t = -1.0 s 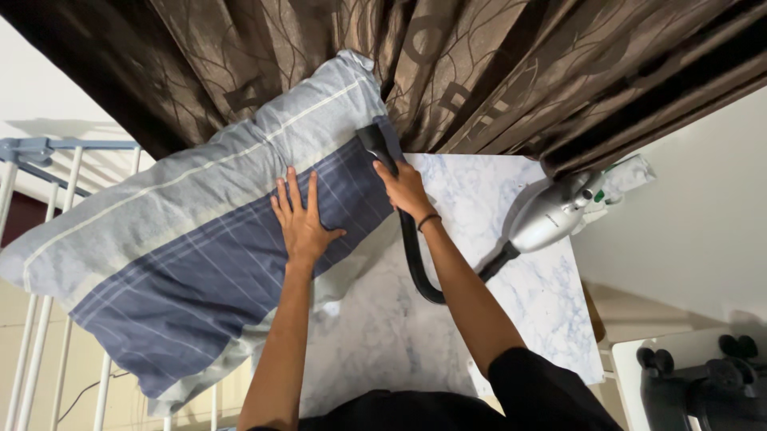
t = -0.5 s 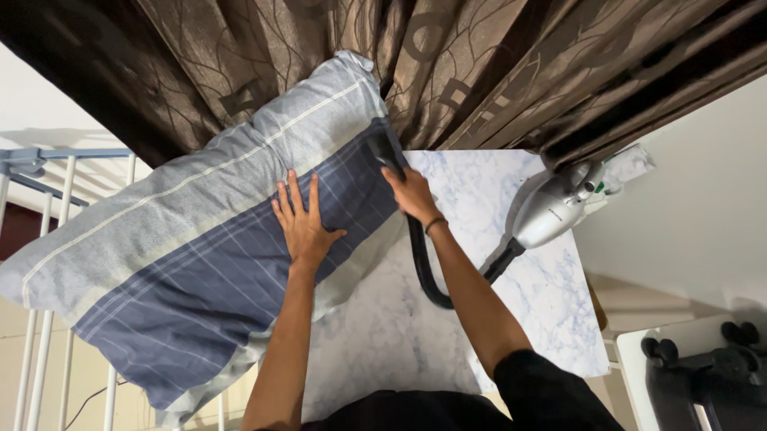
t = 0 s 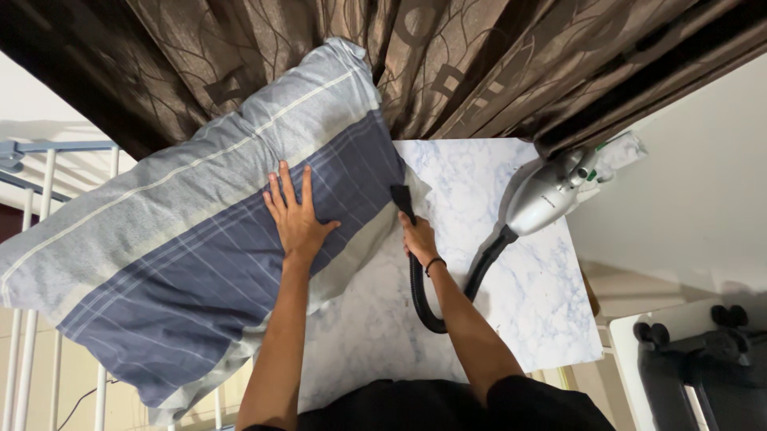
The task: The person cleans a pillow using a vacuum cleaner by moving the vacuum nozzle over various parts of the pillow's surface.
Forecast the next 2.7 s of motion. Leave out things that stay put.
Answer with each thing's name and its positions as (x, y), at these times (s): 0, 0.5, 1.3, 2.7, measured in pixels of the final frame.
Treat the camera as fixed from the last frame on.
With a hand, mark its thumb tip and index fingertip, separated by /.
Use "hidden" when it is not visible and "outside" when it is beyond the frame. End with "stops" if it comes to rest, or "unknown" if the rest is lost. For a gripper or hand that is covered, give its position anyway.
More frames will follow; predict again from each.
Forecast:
black vacuum hose with nozzle: (409, 218) (406, 216) (399, 205) (364, 170)
right hand: (399, 209)/(402, 227) (396, 208)/(399, 223) (393, 202)/(394, 216) (360, 180)/(366, 200)

